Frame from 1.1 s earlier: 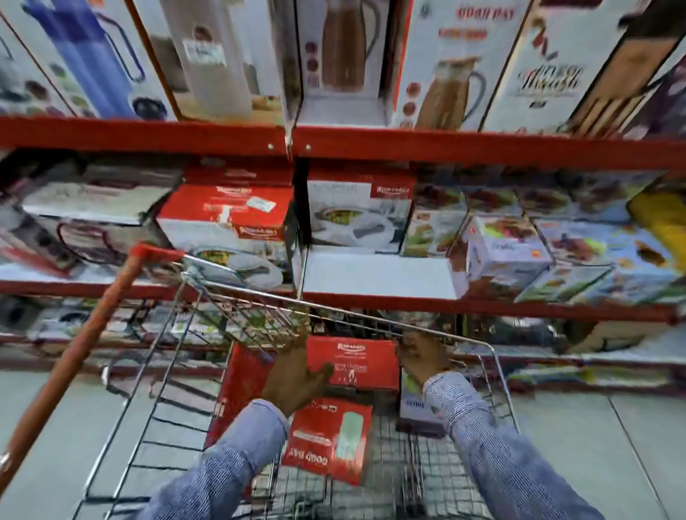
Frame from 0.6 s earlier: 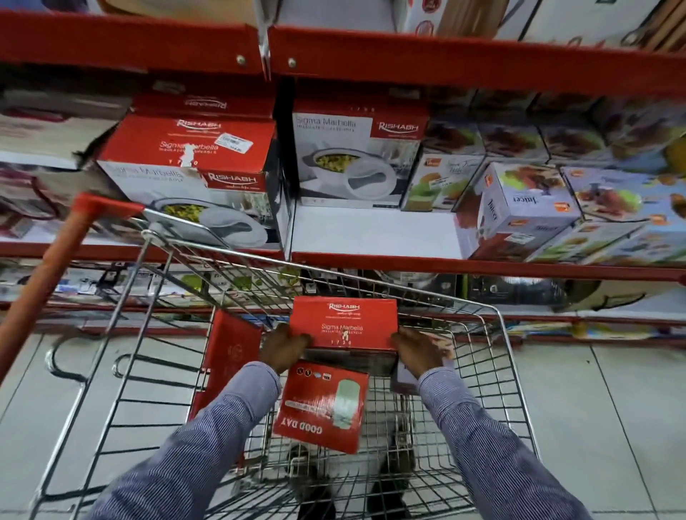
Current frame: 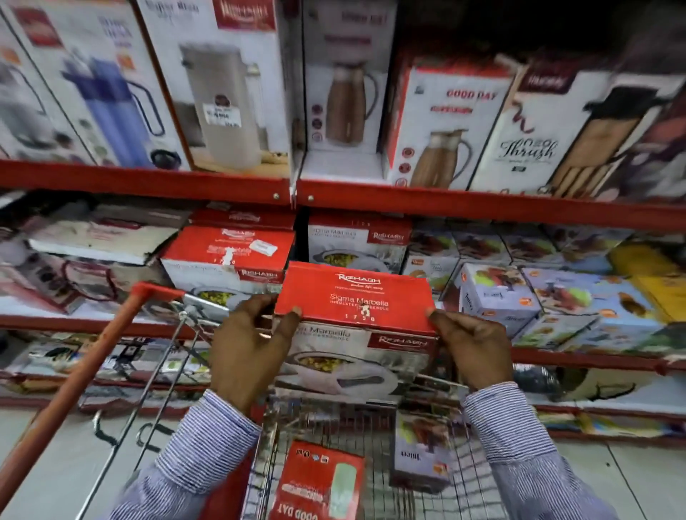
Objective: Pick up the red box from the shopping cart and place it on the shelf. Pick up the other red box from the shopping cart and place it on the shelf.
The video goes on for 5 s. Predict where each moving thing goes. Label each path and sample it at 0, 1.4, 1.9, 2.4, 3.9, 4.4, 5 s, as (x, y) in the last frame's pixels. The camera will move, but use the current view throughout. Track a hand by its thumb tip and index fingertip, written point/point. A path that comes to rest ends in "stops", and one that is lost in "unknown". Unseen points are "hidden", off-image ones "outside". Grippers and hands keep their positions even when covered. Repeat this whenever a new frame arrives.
red and white Rishabh casserole box: (354, 330) (359, 273) stops
red and white Good Day flask box: (319, 485) (319, 485) (328, 476) (338, 374) (349, 69) (347, 94) (343, 105)
left hand: (299, 308)/(287, 297) (313, 408)/(298, 405) (315, 486)/(304, 478) (290, 353)/(286, 333) (285, 31)/outside (290, 2)/outside (362, 109)/(335, 28)
right hand: (429, 312)/(431, 311) (398, 394)/(399, 386) (367, 463)/(361, 483) (394, 336)/(400, 312) (406, 46)/outside (396, 6)/outside (412, 107)/(440, 29)

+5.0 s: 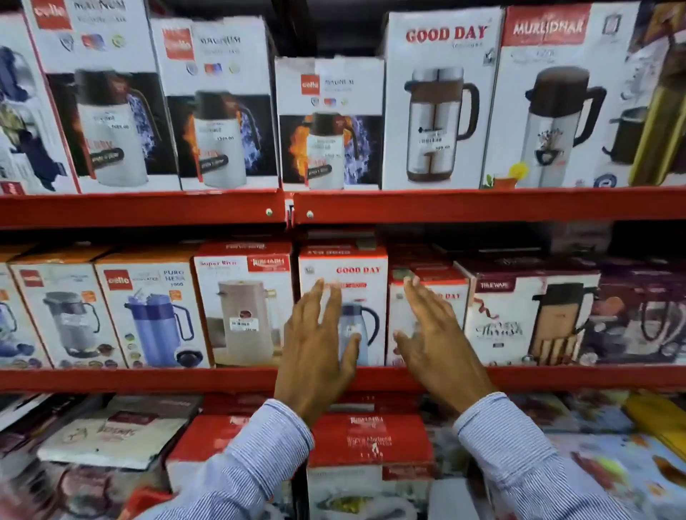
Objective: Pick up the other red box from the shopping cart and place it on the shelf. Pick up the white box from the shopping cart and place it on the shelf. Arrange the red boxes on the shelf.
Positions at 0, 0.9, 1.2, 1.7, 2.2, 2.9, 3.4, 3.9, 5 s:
small white juicer box: hidden outside outside outside outside (489, 493) (487, 482) (489, 481) (454, 484)
left hand: (357, 334)/(333, 283) outside outside outside outside/(455, 514) (449, 515)/(436, 489) (447, 496)/(445, 481) (442, 502)/(444, 482) (342, 516)/(308, 489)
right hand: (395, 330)/(406, 279) outside outside outside outside/(530, 510) (508, 504)/(500, 482) (480, 482)/(497, 468) (489, 511)/(472, 439) (426, 511)/(433, 477)

